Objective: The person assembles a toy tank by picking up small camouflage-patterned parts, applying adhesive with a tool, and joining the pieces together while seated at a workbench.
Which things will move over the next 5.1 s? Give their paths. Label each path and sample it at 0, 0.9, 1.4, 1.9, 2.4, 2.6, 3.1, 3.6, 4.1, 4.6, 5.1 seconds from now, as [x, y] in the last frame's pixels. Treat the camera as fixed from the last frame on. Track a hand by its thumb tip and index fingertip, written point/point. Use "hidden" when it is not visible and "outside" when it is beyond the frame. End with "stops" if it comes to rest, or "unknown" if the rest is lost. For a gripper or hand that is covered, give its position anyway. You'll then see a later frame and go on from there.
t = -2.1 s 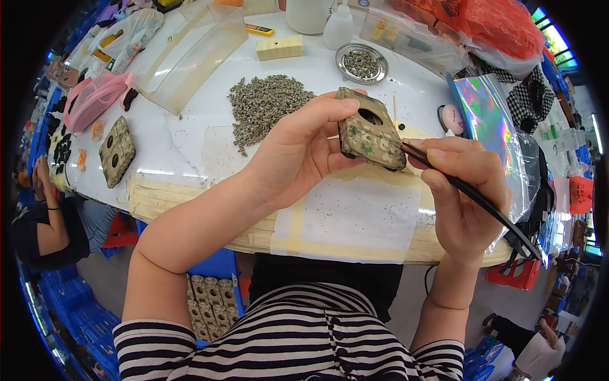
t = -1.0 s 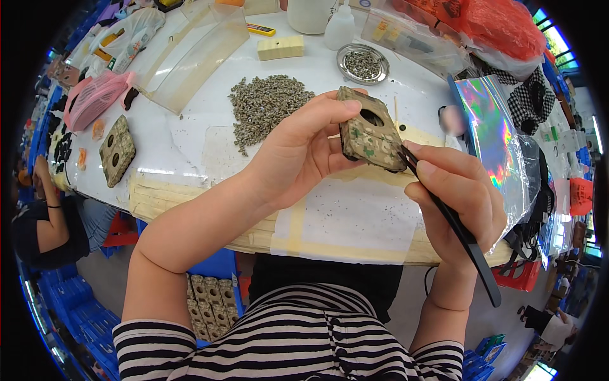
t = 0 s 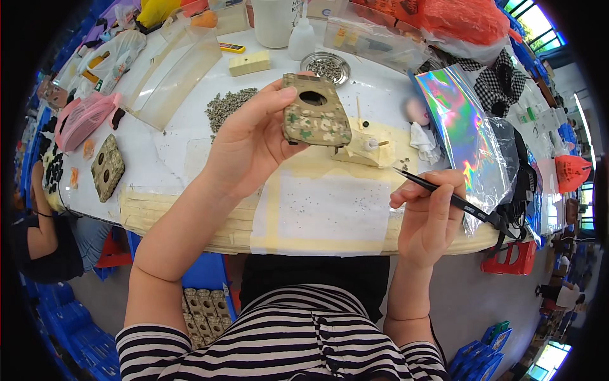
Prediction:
camouflage toy tank hull: [315, 111] [183, 182] stops
black tweezers: [457, 201] [410, 270] [372, 267] [377, 284] [369, 282] [368, 282] [365, 278] [363, 278] [362, 277] [359, 278] [357, 279]
holographic plastic bag: [463, 138] [463, 138] [463, 138] [461, 133] [480, 123] [482, 124] [487, 120] [483, 120] [479, 115] [482, 116] [486, 115]
left hand: [284, 89]/[313, 79] [170, 188]/[149, 161] [368, 294]/[376, 277] [369, 279]/[366, 307] [363, 275]/[359, 304] [362, 275]/[358, 304] [358, 271]/[355, 300] [358, 272]/[355, 300] [356, 272]/[354, 301] [353, 272]/[350, 302] [351, 274]/[348, 304]
right hand: [449, 190]/[430, 177] [402, 263]/[410, 244] [368, 287]/[374, 255] [458, 230]/[467, 208] [502, 182]/[502, 162] [506, 186]/[505, 168] [515, 182]/[511, 163] [490, 153]/[482, 135] [442, 101]/[445, 98] [447, 83]/[453, 80] [446, 85]/[458, 76]

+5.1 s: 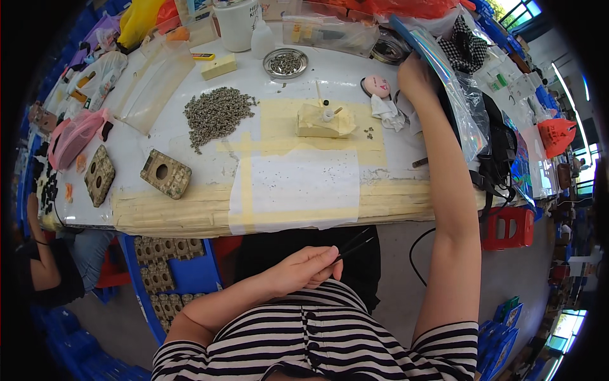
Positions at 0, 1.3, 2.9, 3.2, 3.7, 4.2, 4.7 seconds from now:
black tweezers: [341, 252] [354, 243] stops
holographic plastic bag: [451, 84] [437, 115] stops
slim utility knife: hidden [414, 206] [412, 222] [395, 231] [402, 230] [393, 230] [396, 233]
left hand: [334, 248]/[336, 280] [346, 236]/[368, 257] [356, 248]/[369, 251] [361, 254]/[373, 243] stops
right hand: [406, 61]/[416, 51] [407, 239]/[397, 222] [427, 242]/[422, 234] [418, 254]/[416, 231] [423, 252]/[420, 232] [413, 252]/[411, 231] [412, 254]/[412, 234]

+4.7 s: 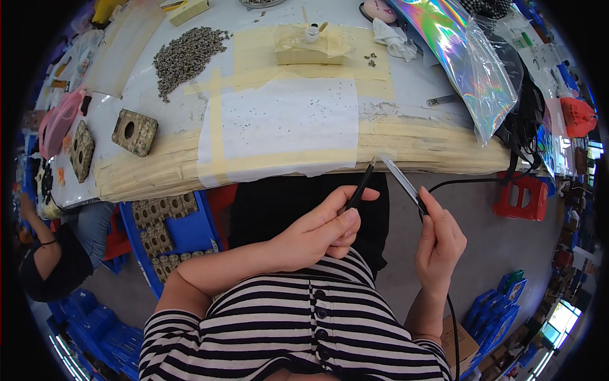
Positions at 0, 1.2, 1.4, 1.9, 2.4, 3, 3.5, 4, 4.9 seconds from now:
black tweezers: [354, 200] [344, 203] [346, 200] [346, 203] [343, 205] [352, 221] [300, 237] [260, 223] [309, 244]
slim utility knife: [406, 187] [393, 184] [397, 177] [394, 186] [397, 185] [469, 161] outside outside outside
left hand: [356, 210]/[375, 198] [348, 182]/[349, 216] [347, 183]/[355, 214] [347, 176]/[341, 215] [347, 176]/[338, 212] [354, 205]/[343, 246] [301, 230]/[319, 271] [247, 188]/[305, 190] [219, 168]/[277, 193]
right hand: [425, 214]/[426, 190] [416, 212]/[417, 188] [418, 209]/[420, 185] [420, 211]/[419, 188] [420, 214]/[418, 190] [470, 189]/[452, 190] [381, 6]/outside outside [301, 306]/[302, 233]

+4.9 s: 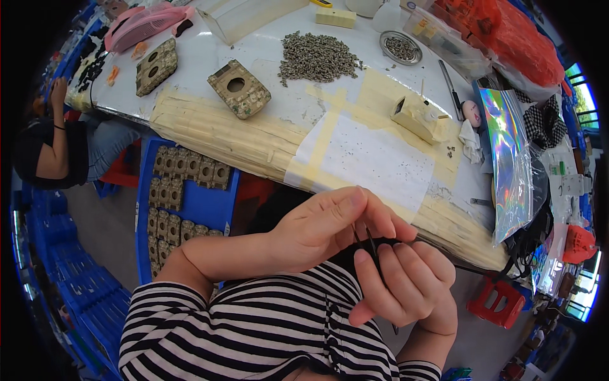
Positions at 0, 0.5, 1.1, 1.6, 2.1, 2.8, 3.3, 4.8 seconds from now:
camouflage toy tank hull: [239, 90] [239, 90] [412, 135] [433, 94] [390, 68] [404, 99] [403, 101] [400, 76]
black tweezers: [377, 270] [472, 281] [489, 160] [497, 128] [468, 141] [491, 133] [483, 130] [479, 154]
thin glue applicator needle: [441, 117] [441, 117] hidden hidden [446, 115] [454, 106] [448, 91] [437, 117]
left hand: [348, 183]/[380, 224] [251, 126]/[206, 46] [382, 188]/[451, 49] [439, 76]/[441, 75] [391, 48]/[397, 58] [411, 73]/[418, 76] [410, 76]/[418, 82] [397, 54]/[407, 66]
right hand: [350, 316]/[372, 260] [452, 289]/[473, 258] [448, 140]/[469, 131] [473, 90]/[484, 94] [447, 121]/[453, 114] [471, 111]/[469, 109] [465, 103]/[459, 105] [467, 139]/[477, 112]

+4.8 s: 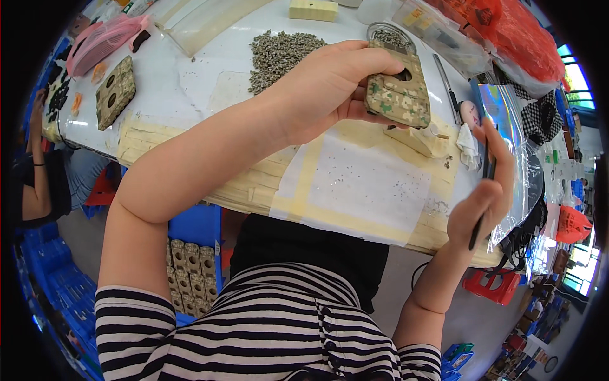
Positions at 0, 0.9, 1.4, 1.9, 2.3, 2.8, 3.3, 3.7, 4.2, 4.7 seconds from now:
camouflage toy tank hull: [397, 86] [402, 87] [401, 90] [405, 95] stops
black tweezers: [485, 183] [427, 234] [399, 223] [404, 202] [405, 201] [403, 200] [404, 200] [404, 200] [404, 199] [401, 207]
left hand: [396, 61]/[405, 73] [396, 50]/[408, 68] [399, 51]/[406, 69] [413, 56]/[410, 73] [407, 53]/[413, 74] [403, 56]/[409, 75] [411, 58]/[412, 75] [409, 58]/[414, 75] unknown
right hand: [475, 172]/[484, 129] [393, 223]/[408, 208] [366, 217]/[380, 209] [373, 196]/[382, 190] [374, 193]/[381, 189] [371, 193]/[379, 189] [373, 192]/[379, 188] [375, 191]/[381, 189] [375, 190]/[380, 188] [369, 196]/[380, 195]

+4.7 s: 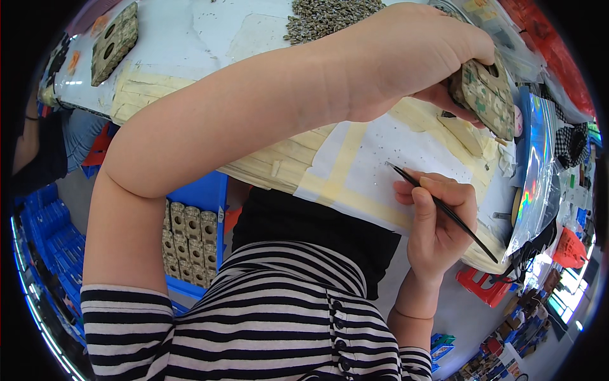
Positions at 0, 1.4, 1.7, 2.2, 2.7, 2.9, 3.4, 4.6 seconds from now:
camouflage toy tank hull: [484, 90] [455, 143] [463, 131] [465, 130] [468, 125] [469, 125] [467, 125] [468, 118]
black tweezers: [444, 207] [549, 153] [549, 164] [549, 161] [547, 158] [545, 158] [541, 154] [552, 183]
left hand: [504, 51]/[496, 73] [476, 140]/[466, 146] [479, 132]/[470, 139] [477, 134]/[469, 137] [487, 130]/[472, 136] [488, 129]/[473, 135] [483, 127]/[471, 134] [487, 96]/[486, 109]
right hand: [411, 187]/[423, 188] [547, 136]/[531, 139] [547, 147]/[532, 142] [544, 145]/[530, 142] [543, 141]/[529, 141] [542, 139]/[529, 142] [542, 138]/[528, 140] [555, 179]/[540, 165]

